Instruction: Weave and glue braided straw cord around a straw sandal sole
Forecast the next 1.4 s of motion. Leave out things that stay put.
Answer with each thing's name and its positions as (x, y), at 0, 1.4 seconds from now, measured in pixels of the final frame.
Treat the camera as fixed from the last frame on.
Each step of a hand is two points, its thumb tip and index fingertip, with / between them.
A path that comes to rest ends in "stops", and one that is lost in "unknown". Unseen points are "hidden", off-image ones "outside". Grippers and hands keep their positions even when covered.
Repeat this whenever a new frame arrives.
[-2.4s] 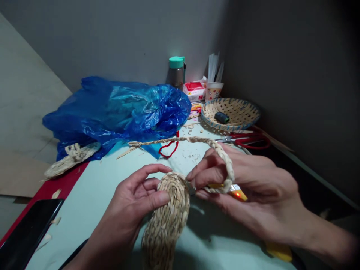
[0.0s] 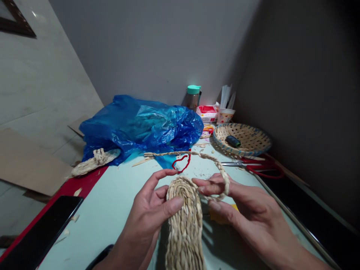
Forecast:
woven straw sandal sole: (184, 227) (217, 243)
left hand: (186, 195)/(175, 171) (202, 211)/(192, 195)
right hand: (209, 200)/(199, 191) (209, 196)/(206, 204)

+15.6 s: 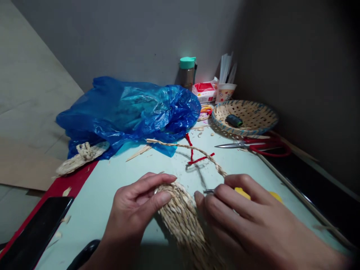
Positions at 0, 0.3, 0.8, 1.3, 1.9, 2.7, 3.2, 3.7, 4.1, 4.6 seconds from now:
woven straw sandal sole: (186, 227) (184, 225) (183, 226) (183, 210) (187, 214) (187, 218) (194, 216) (193, 221) (197, 212) (197, 215)
braided straw cord: (201, 151) (206, 152) (205, 153) (205, 147) (202, 148) (203, 149) (207, 149) (207, 152) (211, 150) (210, 151)
left hand: (173, 188)/(174, 182) (174, 186)/(172, 180) (171, 185)/(170, 178) (172, 184)/(166, 174) (158, 175)/(160, 176) (148, 169)/(162, 171) (189, 237)/(186, 187) (192, 243)/(187, 193) (177, 222)/(182, 182) (168, 217)/(181, 185)
right hand: (209, 208)/(208, 228) (197, 215)/(207, 223) (199, 213)/(203, 227) (178, 230)/(195, 210) (190, 227)/(192, 213) (191, 232)/(196, 219) (193, 226)/(203, 217) (193, 233)/(203, 221) (202, 224)/(211, 215) (203, 226)/(209, 217)

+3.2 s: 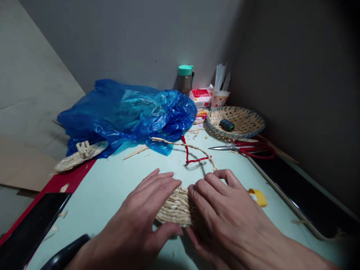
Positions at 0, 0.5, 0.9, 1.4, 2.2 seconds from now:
left hand: (181, 229)/(180, 184) (182, 233)/(180, 188) (170, 215)/(175, 178) (162, 210)/(174, 181) (178, 215)/(192, 189)
right hand: (184, 219)/(193, 210) (184, 225)/(193, 213) (192, 216)/(201, 208) (193, 218)/(199, 209) (185, 222)/(192, 207)

